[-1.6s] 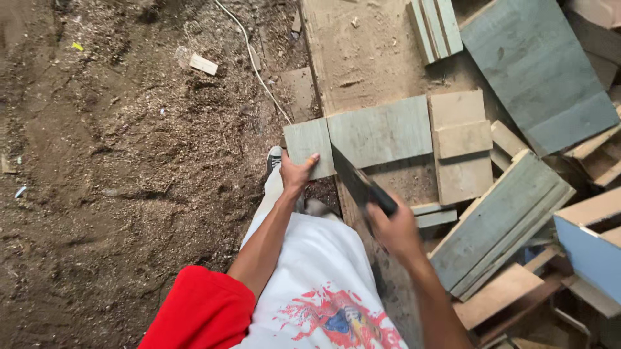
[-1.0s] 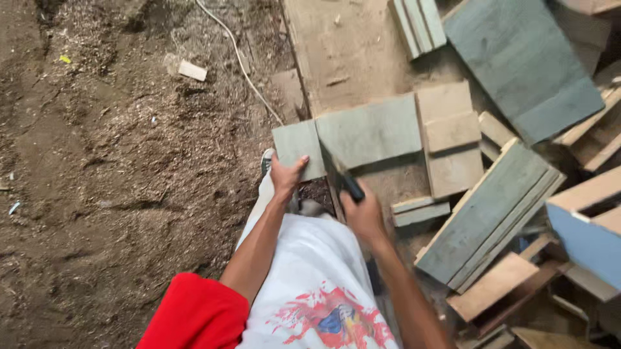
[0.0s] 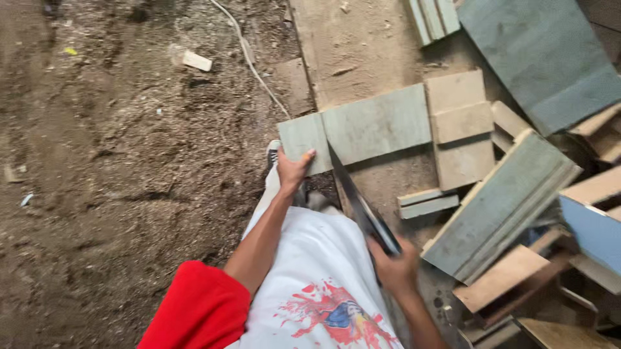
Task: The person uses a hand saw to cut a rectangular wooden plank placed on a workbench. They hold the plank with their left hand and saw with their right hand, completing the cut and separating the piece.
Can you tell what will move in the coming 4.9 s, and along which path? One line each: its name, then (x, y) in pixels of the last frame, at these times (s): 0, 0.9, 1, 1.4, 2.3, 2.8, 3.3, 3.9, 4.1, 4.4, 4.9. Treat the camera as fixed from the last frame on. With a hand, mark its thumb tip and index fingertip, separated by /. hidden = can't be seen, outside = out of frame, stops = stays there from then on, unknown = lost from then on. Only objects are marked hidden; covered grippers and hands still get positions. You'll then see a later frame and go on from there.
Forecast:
hand saw with black handle: (357, 202) (334, 154) (343, 180) (331, 157) (350, 193) (331, 158) (324, 143) (327, 160) (340, 183) (346, 189) (340, 199)
long grey-green wooden plank: (375, 125) (378, 128) (380, 131) (384, 122) (402, 132) (401, 121) (399, 124) (409, 121) stops
small grey-green wood piece: (304, 144) (302, 142) (301, 144) (300, 143) (302, 148) (296, 140) (296, 148) (297, 150) (302, 152) (305, 150) (297, 158)
left hand: (311, 151)/(288, 145) (310, 149)/(287, 145) (310, 149)/(287, 144) (311, 151)/(290, 146) (309, 151)/(287, 145) (306, 150)/(286, 144) (308, 152)/(288, 147) (307, 155)/(289, 151) (309, 156)/(290, 152) (310, 158)/(298, 157) (302, 158)/(299, 164)
right hand: (366, 234)/(371, 235) (341, 194)/(348, 205) (354, 217)/(359, 226) (342, 197)/(350, 208) (359, 233)/(365, 243) (342, 209)/(351, 220) (337, 190)/(344, 199) (337, 211)/(342, 217) (352, 236)/(356, 239) (357, 245)/(363, 253) (354, 248)/(360, 257)

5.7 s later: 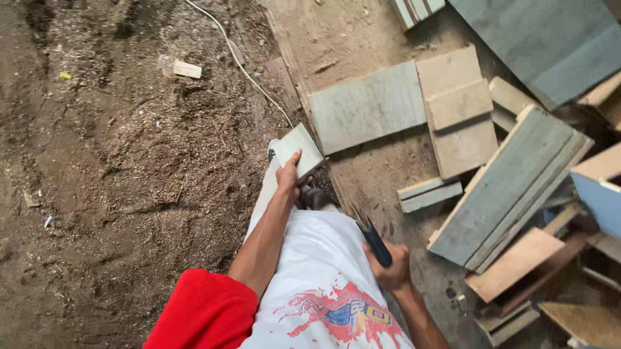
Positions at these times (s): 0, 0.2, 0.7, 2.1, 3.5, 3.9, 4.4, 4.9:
hand saw with black handle: (344, 194) (317, 163) (324, 171) (325, 139) (319, 122) (355, 132) (335, 133) (332, 134)
small grey-green wood piece: (298, 151) (291, 152) (286, 140) (277, 105) (281, 89) (286, 98) (297, 96) (296, 95)
left hand: (299, 149)/(300, 158) (297, 148)/(300, 158) (285, 141)/(296, 152) (266, 107)/(272, 122) (266, 101)/(260, 120) (269, 100)/(273, 112) (280, 96)/(273, 109) (283, 94)/(278, 112)
right hand: (361, 238)/(368, 246) (347, 223)/(355, 231) (362, 237)/(366, 241) (345, 206)/(345, 214) (331, 190)/(341, 203) (361, 206)/(365, 218) (343, 203)/(346, 213) (342, 204)/(349, 218)

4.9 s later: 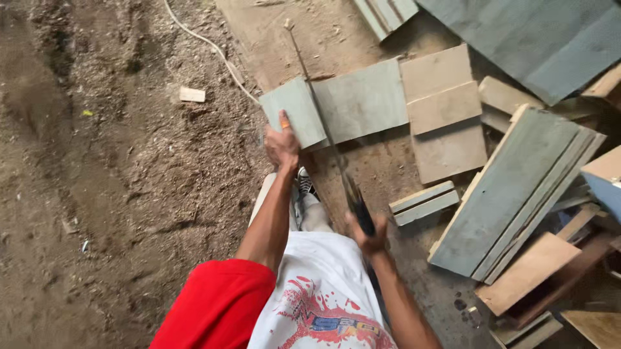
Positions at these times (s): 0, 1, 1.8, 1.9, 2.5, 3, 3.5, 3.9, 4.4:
hand saw with black handle: (333, 147) (366, 138) (371, 129) (371, 129) (371, 129) (371, 129) (362, 135) (374, 145) (428, 149)
long grey-green wooden plank: (355, 104) (355, 104) (355, 104) (355, 104) (355, 104) (355, 104) (344, 108) (352, 117) (321, 121)
small grey-green wood piece: (293, 112) (287, 120) (342, 164) (345, 162) (429, 188) (497, 149) stops
left hand: (285, 111)/(285, 129) (276, 118)/(294, 133) (322, 144)/(342, 153) (325, 144)/(342, 154) (365, 165)/(355, 165) (362, 160)/(354, 152) (317, 139)/(291, 125) (303, 120)/(295, 123) (275, 134)/(277, 135)
right hand: (351, 217)/(360, 231) (371, 204)/(379, 209) (354, 204)/(354, 218) (385, 194)/(374, 206) (427, 183)/(424, 177) (408, 174)/(404, 161) (349, 220)/(355, 203) (350, 226)/(356, 206) (403, 211)/(412, 215)

